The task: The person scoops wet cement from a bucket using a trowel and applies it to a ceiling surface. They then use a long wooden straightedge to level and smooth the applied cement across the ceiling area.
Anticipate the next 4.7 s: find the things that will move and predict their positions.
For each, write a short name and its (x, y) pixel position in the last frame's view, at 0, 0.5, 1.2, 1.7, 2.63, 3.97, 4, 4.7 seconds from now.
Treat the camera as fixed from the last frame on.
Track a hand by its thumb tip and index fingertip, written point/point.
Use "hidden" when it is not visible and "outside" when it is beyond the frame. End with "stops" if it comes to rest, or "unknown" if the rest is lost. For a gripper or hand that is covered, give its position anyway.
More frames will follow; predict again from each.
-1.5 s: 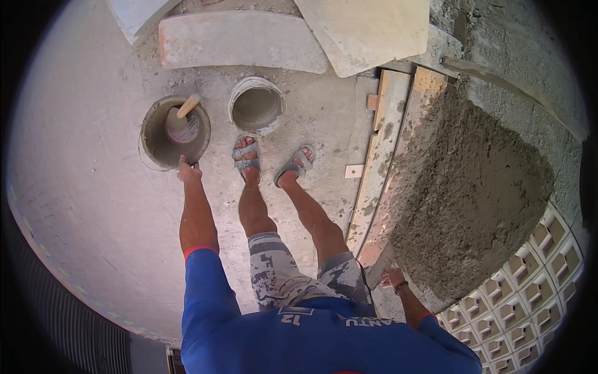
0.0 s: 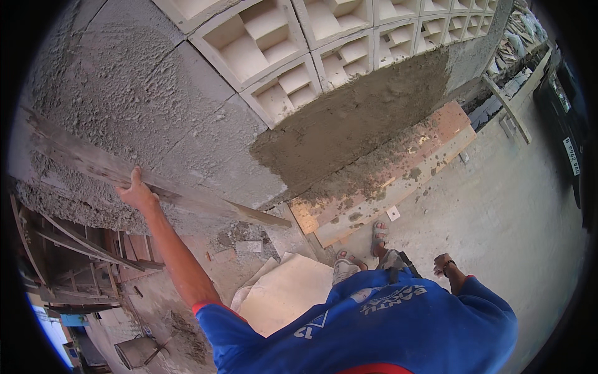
long wooden straightedge: (154, 185) (212, 123) (255, 98) (264, 105) (267, 91) (278, 78) stops
left hand: (136, 168)/(122, 171) (189, 89)/(159, 88) (233, 73)/(207, 76) (233, 90)/(201, 91) (252, 70)/(209, 72) (279, 54)/(232, 55) (280, 53)/(232, 55) (283, 60)/(241, 53)
right hand: (435, 261)/(432, 262) (313, 187)/(312, 190) (301, 151)/(289, 157) (301, 151)/(289, 158) (308, 145)/(298, 152) (330, 134)/(320, 139) (331, 134)/(321, 139) (336, 132)/(325, 138)

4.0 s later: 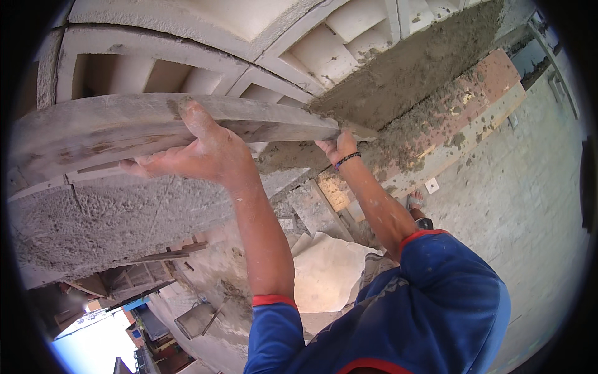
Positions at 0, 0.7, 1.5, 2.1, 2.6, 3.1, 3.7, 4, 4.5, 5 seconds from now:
long wooden straightedge: (220, 120) (231, 110) (214, 170) (219, 154) (240, 117) (245, 107) (253, 96) (258, 98) (261, 99) (233, 130)
left hand: (191, 103)/(128, 147) (209, 97)/(134, 142) (173, 171)/(141, 196) (177, 149)/(137, 174) (214, 91)/(152, 123) (226, 64)/(150, 101) (256, 41)/(165, 76) (270, 47)/(194, 77) (275, 54)/(193, 84) (221, 107)/(160, 135)
right hand: (343, 122)/(331, 126) (349, 119)/(336, 124) (312, 150)/(301, 155) (311, 143)/(309, 149) (343, 123)/(338, 131) (350, 117)/(342, 123) (362, 112)/(349, 115) (367, 111)/(352, 113) (369, 111)/(359, 115) (341, 129)/(327, 133)

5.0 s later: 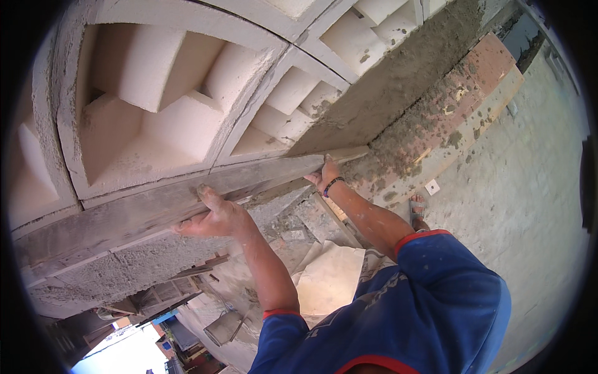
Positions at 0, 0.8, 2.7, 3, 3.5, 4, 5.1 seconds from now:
long wooden straightedge: (224, 184) (221, 158) (264, 125) (251, 120) (243, 130) (241, 125) (258, 93)
left hand: (204, 187)/(167, 213) (194, 163)/(143, 195) (193, 117)/(127, 161) (212, 114)/(138, 161) (218, 119)/(136, 183) (204, 101)/(124, 171) (236, 57)/(125, 113)
right hand: (326, 156)/(315, 160) (343, 137)/(330, 143) (351, 122)/(343, 127) (358, 121)/(346, 126) (355, 122)/(345, 127) (361, 122)/(349, 126) (376, 106)/(364, 112)

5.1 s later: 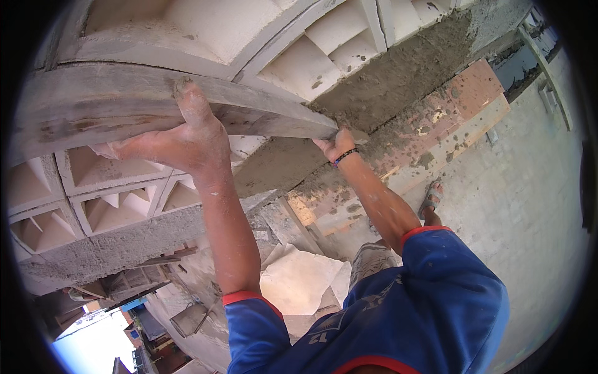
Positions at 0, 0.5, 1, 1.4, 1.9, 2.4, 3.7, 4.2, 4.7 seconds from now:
long wooden straightedge: (220, 106) (229, 95) (245, 73) (251, 68) (213, 134) (178, 223) (218, 181) (227, 132) (228, 121)
left hand: (188, 87)/(101, 131) (199, 73)/(104, 112) (224, 29)/(107, 73) (225, 37)/(101, 72) (202, 121)/(126, 151) (171, 224)/(138, 246) (184, 191)/(139, 200) (192, 126)/(141, 147) (196, 109)/(145, 132)
right hand: (341, 122)/(329, 125) (352, 114)/(336, 114) (359, 105)/(346, 106) (362, 107)/(346, 107) (322, 140)/(308, 145) (317, 168)/(315, 150) (324, 163)/(314, 168) (338, 129)/(330, 137) (339, 126)/(331, 136)

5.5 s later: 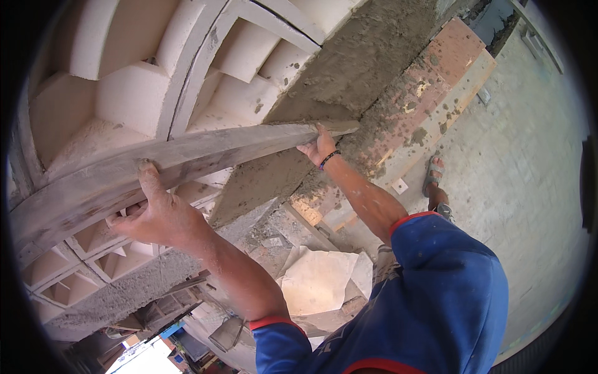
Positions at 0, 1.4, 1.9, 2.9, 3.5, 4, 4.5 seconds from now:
long wooden straightedge: (196, 156) (200, 136) (196, 130) (202, 112) (200, 87) (205, 32) (214, 25)
left hand: (150, 160)/(120, 186) (150, 122)/(111, 154) (157, 106)/(112, 137) (154, 53)/(105, 95) outside/(99, 35) unknown
right hand: (318, 123)/(313, 132) (330, 111)/(325, 117) (333, 107)/(325, 115) (341, 99)/(331, 107) (344, 93)/(331, 100) (358, 72)/(341, 75) (368, 61)/(354, 67)

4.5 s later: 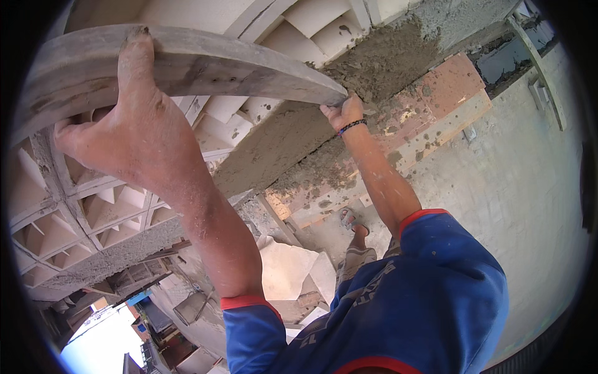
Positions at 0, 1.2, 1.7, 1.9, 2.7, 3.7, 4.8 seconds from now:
long wooden straightedge: (206, 65) (200, 131) (210, 97) (211, 81) (229, 42) (239, 174) (230, 236)
left hand: (140, 46)/(90, 84) (168, 121)/(126, 137) (179, 63)/(117, 88) (189, 31)/(115, 58) outside/(132, 7) (172, 254)/(126, 131) (200, 294)/(175, 239)
right hand: (349, 92)/(337, 93) (312, 128)/(303, 133) (330, 109)/(320, 115) (335, 106)/(324, 110) (366, 76)/(358, 83) (373, 131)/(360, 135) (336, 192)/(321, 165)

